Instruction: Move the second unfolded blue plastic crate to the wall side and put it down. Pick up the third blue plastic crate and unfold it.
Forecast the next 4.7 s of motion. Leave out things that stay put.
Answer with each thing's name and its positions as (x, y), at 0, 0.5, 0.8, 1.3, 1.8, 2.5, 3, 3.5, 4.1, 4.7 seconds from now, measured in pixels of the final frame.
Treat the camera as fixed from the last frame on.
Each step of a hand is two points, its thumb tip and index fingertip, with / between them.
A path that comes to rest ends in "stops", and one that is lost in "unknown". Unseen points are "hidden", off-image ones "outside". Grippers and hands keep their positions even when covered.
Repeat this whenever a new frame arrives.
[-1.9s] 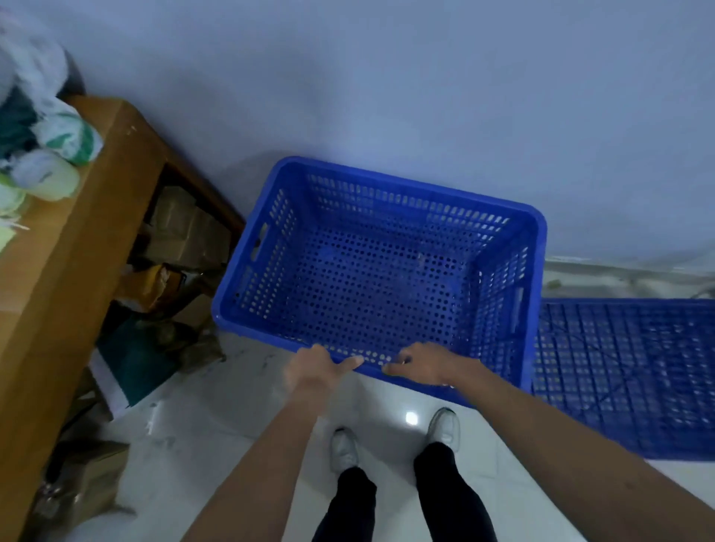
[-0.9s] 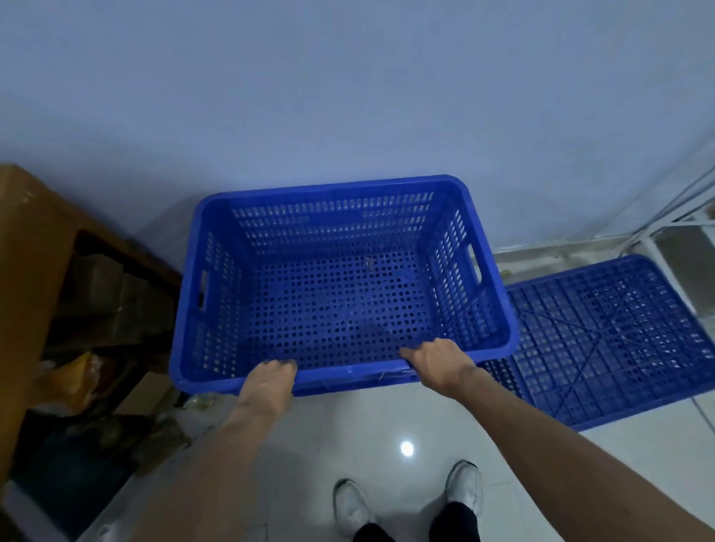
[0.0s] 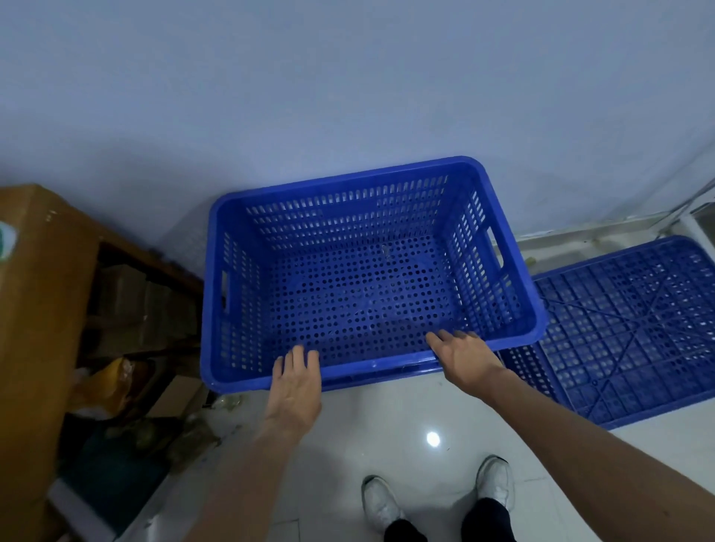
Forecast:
blue plastic crate: (363, 277) (362, 276) (362, 273) (507, 311) stops
blue plastic crate: (631, 330) (631, 330) (631, 330) (631, 330) (631, 330) (631, 330) (631, 330) (636, 327) (642, 341) outside
left hand: (305, 388)/(313, 354) (320, 393)/(309, 358) (324, 388)/(310, 360) (355, 416)/(337, 363) (545, 410)/(531, 375) outside (671, 323)/(656, 311) (576, 284)/(568, 268) (583, 296)/(587, 289) (635, 384)/(643, 371)
right hand: (453, 353)/(433, 332) (448, 355)/(436, 336) (451, 358)/(442, 339) (473, 400)/(480, 367) (688, 535)/(689, 502) outside outside (670, 408)/(670, 419) (695, 426)/(685, 432) outside

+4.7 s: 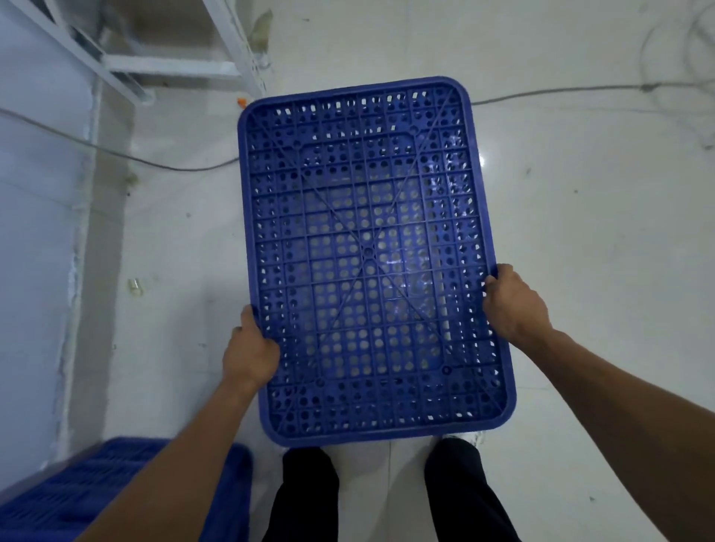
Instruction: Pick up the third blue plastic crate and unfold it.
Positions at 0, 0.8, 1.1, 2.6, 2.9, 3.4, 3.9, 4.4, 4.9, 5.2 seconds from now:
blue plastic crate: (371, 257) (418, 267) (383, 272) (259, 273) (302, 278) (416, 274) (395, 275) (346, 278) (318, 285) (310, 282)
left hand: (271, 337)/(262, 308) (331, 333)/(312, 317) (341, 330)/(336, 308) (144, 340)/(149, 340) (198, 345)/(201, 348) (316, 332)/(316, 325) (305, 327)/(293, 325) (313, 287)/(306, 273) (203, 305)/(195, 307) (191, 299)/(188, 298)
right hand: (493, 280)/(494, 281) (555, 304)/(560, 306) (488, 308)/(504, 300) (352, 318)/(344, 331) (402, 302)/(398, 339) (551, 318)/(560, 360) (482, 331)/(479, 364) (289, 340)/(302, 343) (303, 321)/(325, 309) (389, 301)/(404, 291)

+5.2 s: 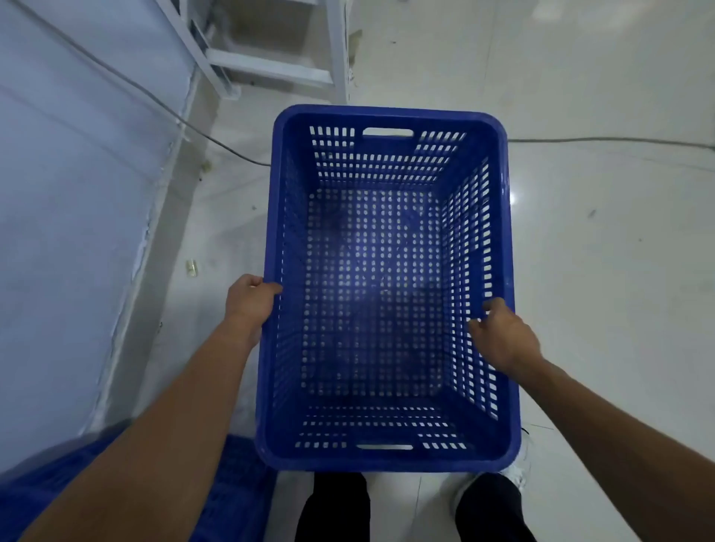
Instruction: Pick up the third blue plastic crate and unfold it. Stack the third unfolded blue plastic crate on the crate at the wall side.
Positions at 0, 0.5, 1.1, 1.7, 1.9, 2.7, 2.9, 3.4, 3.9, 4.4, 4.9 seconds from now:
blue plastic crate: (385, 288) (386, 283) (394, 288) (460, 312) (558, 347) hidden hidden hidden hidden hidden hidden
left hand: (278, 288)/(274, 286) (275, 280)/(269, 268) (278, 268)/(276, 259) (293, 273)/(287, 255) (298, 272)/(279, 249) unknown
right hand: (474, 319)/(487, 312) (502, 284)/(518, 271) (512, 287)/(519, 280) (637, 290)/(644, 290) outside unknown

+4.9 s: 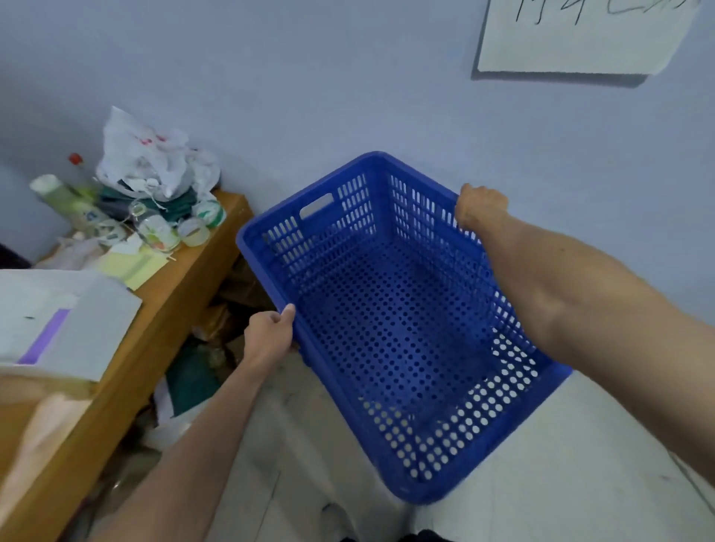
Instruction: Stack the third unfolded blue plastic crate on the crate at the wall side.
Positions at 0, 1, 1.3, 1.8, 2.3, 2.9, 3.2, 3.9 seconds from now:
blue plastic crate: (397, 324) (401, 279) (403, 273) (401, 269) (384, 264) (374, 262) (372, 250) (377, 246)
left hand: (289, 305)/(295, 333) (350, 311)/(359, 325) (353, 305)/(361, 318) (353, 300)/(360, 321) (358, 301)/(330, 331) (303, 299)/(292, 294) (305, 285)/(293, 278) (304, 288)/(294, 278)
right hand: (467, 213)/(470, 198) (410, 169)/(411, 161) (403, 168)/(408, 161) (365, 229)/(376, 217) (393, 329)/(404, 319) (393, 323)/(403, 302) (390, 306)/(402, 285) (391, 310)/(405, 293)

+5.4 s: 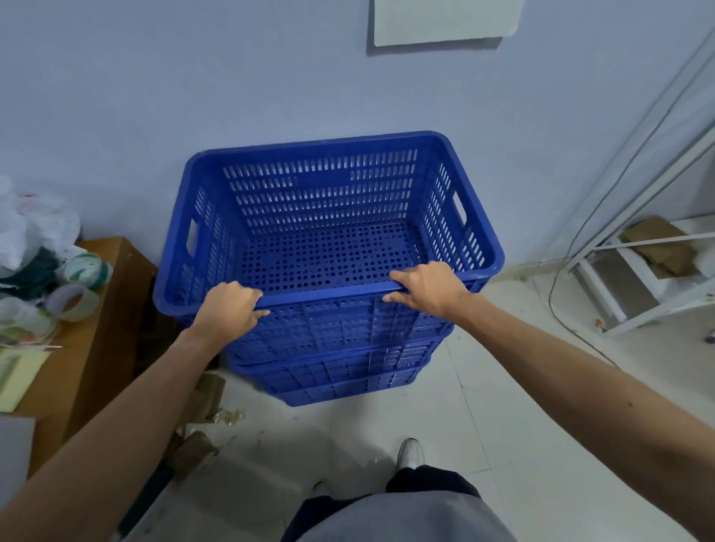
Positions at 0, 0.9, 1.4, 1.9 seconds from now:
left hand: (267, 306)/(254, 295) (265, 313)/(246, 310) (268, 324)/(251, 315) (267, 327)/(253, 323)
right hand: (385, 295)/(398, 273) (381, 296)/(401, 283) (384, 303)/(406, 292) (383, 297)/(403, 284)

